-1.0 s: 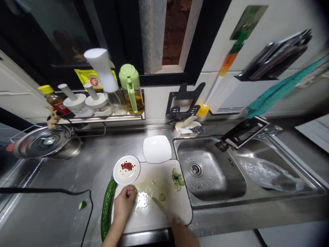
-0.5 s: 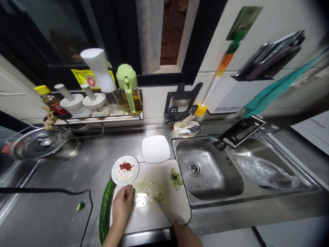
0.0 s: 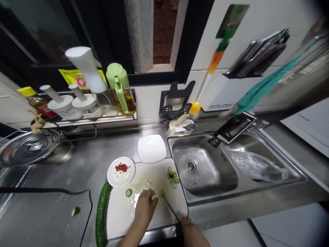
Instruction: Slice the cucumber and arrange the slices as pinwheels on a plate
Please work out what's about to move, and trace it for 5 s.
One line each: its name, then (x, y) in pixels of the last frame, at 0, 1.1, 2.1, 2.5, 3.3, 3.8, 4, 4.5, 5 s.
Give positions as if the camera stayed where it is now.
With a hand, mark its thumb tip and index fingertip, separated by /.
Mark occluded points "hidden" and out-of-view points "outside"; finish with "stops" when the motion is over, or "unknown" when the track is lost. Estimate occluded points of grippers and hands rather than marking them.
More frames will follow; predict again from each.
kitchen knife with black handle: (172, 208) (159, 204) (156, 204) (155, 204) (163, 196) (168, 191) (170, 189) (177, 183) (176, 181)
thin cucumber slice: (161, 193) (170, 186) stops
thin cucumber slice: (154, 197) (145, 195) (144, 194) (145, 194) (129, 192) stops
left hand: (154, 198)/(155, 196) (140, 195)/(142, 197) (139, 195)/(142, 196) (139, 195)/(142, 195) (124, 194)/(126, 191) (126, 193)/(126, 191) (127, 194)/(126, 192) stops
right hand: (191, 236)/(176, 223) (174, 228)/(166, 216) unknown

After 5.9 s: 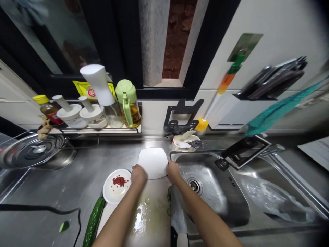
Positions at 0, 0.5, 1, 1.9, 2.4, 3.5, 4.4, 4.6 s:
white square plate: (153, 163) (152, 182) (149, 216) stops
thin cucumber slice: hidden hidden (123, 212) (123, 212) (122, 210) (140, 213) (148, 207) (148, 201)
left hand: (140, 172)/(139, 168) (136, 191)/(135, 187) (128, 225)/(128, 216) (127, 227)/(128, 216) (119, 214)/(119, 211) (140, 214)/(137, 218) (148, 204)/(146, 202) (146, 197)/(146, 198)
right hand: (165, 164)/(167, 164) (174, 182)/(169, 181) (172, 223)/(169, 215) (164, 233)/(165, 216) (161, 237)/(158, 225) (145, 213)/(142, 210) (151, 209)/(150, 211) (153, 202)/(152, 202)

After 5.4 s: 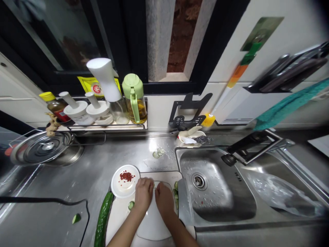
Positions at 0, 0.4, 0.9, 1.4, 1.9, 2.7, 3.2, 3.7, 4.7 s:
thin cucumber slice: hidden hidden hidden (131, 205) (131, 205) (138, 207) (151, 206) (156, 202) (154, 187)
left hand: (151, 183)/(154, 184) (152, 183)/(154, 184) (151, 183)/(153, 185) (126, 208)/(126, 203) (128, 208)/(130, 204) (139, 209)/(135, 210) (151, 199)/(151, 208) (155, 202)/(153, 199) (150, 189)/(151, 190)
right hand: (160, 189)/(157, 190) (160, 195)/(156, 192) (161, 195)/(156, 193) (166, 211)/(161, 210) (166, 218)/(160, 217) (153, 210)/(151, 207) (154, 205)/(153, 207) (159, 202)/(157, 204) (158, 183)/(157, 185)

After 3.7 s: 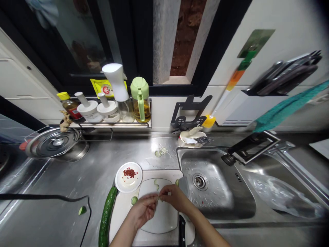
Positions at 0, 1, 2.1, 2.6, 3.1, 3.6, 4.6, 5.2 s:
thin cucumber slice: (158, 197) (156, 183) stops
left hand: (157, 197)/(155, 195) (152, 185)/(153, 186) (152, 185)/(154, 189) (129, 200)/(130, 198) (131, 202)/(134, 200) (132, 201)/(131, 206) (131, 201)/(131, 202) (132, 202)/(134, 201)
right hand: (161, 196)/(159, 198) (160, 180)/(159, 182) (159, 180)/(159, 183) (168, 202)/(166, 206) (164, 214)/(162, 219) stops

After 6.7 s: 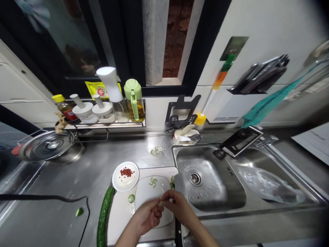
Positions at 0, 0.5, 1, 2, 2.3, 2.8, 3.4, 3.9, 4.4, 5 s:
thin cucumber slice: (161, 202) (165, 202) (167, 196) stops
thin cucumber slice: (132, 198) (132, 198) (132, 198) (132, 198) (132, 198) (132, 198) (131, 198) (132, 198) (144, 205) (161, 208)
left hand: (161, 197)/(161, 202) (165, 202)/(162, 202) (162, 198)/(165, 199) (162, 199)/(166, 198) (162, 198)/(166, 198) (155, 197)/(157, 196) (130, 199)/(130, 198) (130, 199)/(130, 202) (145, 204)/(141, 205) (162, 201)/(160, 206)
right hand: (164, 202)/(161, 201) (172, 200)/(169, 200) (172, 191)/(169, 194) (178, 207)/(169, 196) (177, 207)/(170, 196) (174, 206)/(168, 196) (166, 212)/(160, 205) (166, 213)/(160, 208) (155, 207)/(152, 205) (164, 208)/(162, 210)

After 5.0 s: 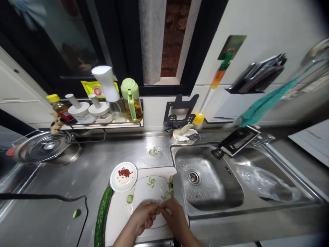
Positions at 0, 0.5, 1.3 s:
thin cucumber slice: (159, 208) (167, 202) (166, 195)
left hand: (160, 201)/(158, 206) (165, 199)/(164, 199) (162, 192)/(165, 194)
right hand: (162, 208)/(160, 210) (171, 205)/(169, 206) (171, 197)/(168, 197)

